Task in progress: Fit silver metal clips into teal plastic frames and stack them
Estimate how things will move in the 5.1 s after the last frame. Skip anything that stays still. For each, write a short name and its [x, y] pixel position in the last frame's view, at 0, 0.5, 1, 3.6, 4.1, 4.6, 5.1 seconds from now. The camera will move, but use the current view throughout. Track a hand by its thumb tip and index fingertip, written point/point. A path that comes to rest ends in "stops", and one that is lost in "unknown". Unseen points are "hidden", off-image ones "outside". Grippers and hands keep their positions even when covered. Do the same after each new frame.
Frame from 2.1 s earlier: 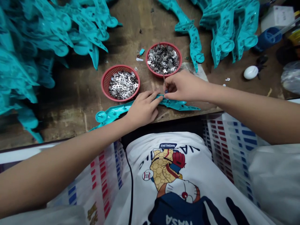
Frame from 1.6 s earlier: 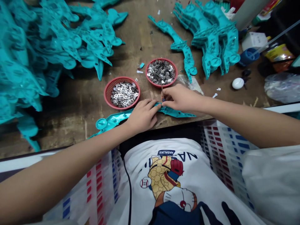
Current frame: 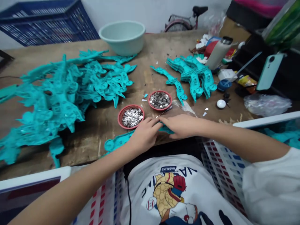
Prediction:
teal plastic frame: [149, 129] [173, 76] stops
left hand: [154, 129]/[162, 126] [152, 129]/[154, 128] [152, 131]/[152, 131] [156, 141]/[166, 130] [153, 139]/[162, 134] [137, 125]/[138, 125] [134, 122]/[136, 124]
right hand: [171, 137]/[158, 119] [175, 84]/[179, 79] [175, 88]/[181, 83] [175, 138]/[171, 138] [165, 106]/[164, 104] [164, 106]/[165, 106] [170, 102]/[169, 102]

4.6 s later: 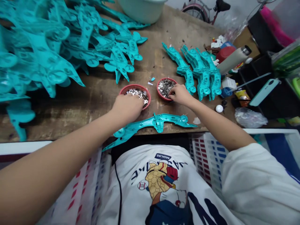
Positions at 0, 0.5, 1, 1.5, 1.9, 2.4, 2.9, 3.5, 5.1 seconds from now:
left hand: [141, 108]/[140, 108] [137, 104]/[136, 106] [154, 113]/[150, 114] [154, 129]/[153, 130] [154, 127]/[153, 128] [154, 127]/[154, 128] [171, 118]/[166, 119] [158, 133]/[162, 127] [155, 134]/[165, 122]
right hand: [170, 96]/[169, 96] [180, 93]/[178, 93] [181, 102]/[176, 103] [173, 115]/[170, 117] [171, 114]/[168, 116] [170, 115]/[167, 116] [170, 119]/[162, 116] [169, 113]/[165, 114] [171, 118]/[171, 119]

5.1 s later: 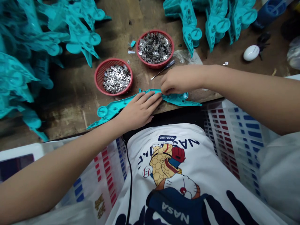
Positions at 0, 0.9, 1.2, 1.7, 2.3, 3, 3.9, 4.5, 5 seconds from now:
teal plastic frame: [145, 98] [144, 98] [144, 99] [144, 99] [145, 100] [144, 98] [143, 98] outside outside
small screwdriver: [163, 69] [161, 71] [162, 77] [166, 90] [167, 94] [160, 80] [166, 71] [166, 80] [166, 80]
left hand: [152, 115]/[161, 99] [155, 112]/[157, 100] [150, 108]/[155, 91] [149, 109]/[157, 87] [150, 108]/[156, 86] [149, 107]/[158, 91] [152, 113]/[156, 92] [139, 98]/[148, 78] [148, 106]/[150, 102]
right hand: [166, 92]/[167, 94] [174, 74]/[169, 75] [171, 80]/[169, 79] [173, 91]/[170, 93] [176, 92]/[178, 93] [159, 90]/[157, 88] [169, 78]/[171, 73] [178, 45]/outside [184, 19]/outside

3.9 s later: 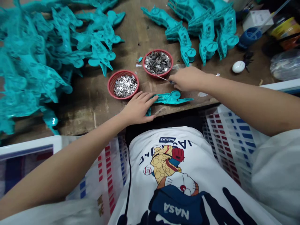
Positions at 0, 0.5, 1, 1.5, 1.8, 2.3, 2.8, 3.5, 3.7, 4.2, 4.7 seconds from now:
teal plastic frame: [146, 101] [147, 25] [175, 23] [175, 22] [176, 25] stops
teal plastic frame: hidden hidden hidden hidden hidden hidden [146, 95] [148, 104] stops
small screwdriver: [167, 80] [159, 83] stops
left hand: [154, 115]/[158, 97] [144, 99]/[152, 83] [151, 108]/[153, 105] [149, 107]/[151, 105] [134, 92]/[139, 90] unknown
right hand: [170, 86]/[172, 82] [176, 60]/[172, 29] [182, 41]/[191, 26] [175, 43]/[189, 22] [168, 58]/[173, 31] [173, 98]/[164, 77] [174, 74]/[167, 47] [160, 67]/[160, 68] [163, 61]/[162, 63] [163, 79]/[162, 78] [167, 80]/[161, 84]

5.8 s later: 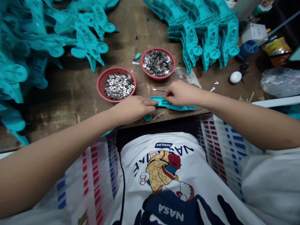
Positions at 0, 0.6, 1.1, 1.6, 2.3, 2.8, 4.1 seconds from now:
small screwdriver: [162, 90] [162, 90] [162, 90] [162, 90] [162, 90] [162, 90] [168, 90]
silver metal clip: hidden hidden [159, 103] [155, 96] hidden hidden hidden
left hand: [147, 111]/[151, 114] [152, 107]/[154, 113] [155, 104]/[157, 107] [153, 102]/[154, 100] [151, 115]/[158, 108] [150, 116]/[158, 108] [147, 112]/[154, 105]
right hand: [170, 100]/[165, 102] [165, 99]/[165, 99] [153, 103]/[152, 99] [158, 103]/[152, 100] [160, 101]/[158, 104] [160, 101]/[158, 103] [170, 93]/[168, 92]

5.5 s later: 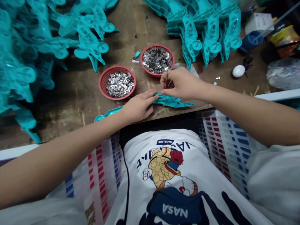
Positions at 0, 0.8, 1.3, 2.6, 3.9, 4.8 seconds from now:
teal plastic frame: [146, 104] [149, 101] [149, 103] [177, 20] stops
teal plastic frame: hidden hidden hidden outside [146, 102] [145, 102]
left hand: [151, 107]/[158, 97] [152, 108]/[161, 99] [152, 106]/[161, 99] [95, 26]/[93, 20] [129, 105]/[136, 87] [131, 103]/[145, 87]
right hand: [161, 92]/[160, 88] [168, 90]/[165, 88] [164, 99]/[165, 93] [163, 85]/[165, 82] [174, 103]/[171, 93] [159, 63]/[159, 63]

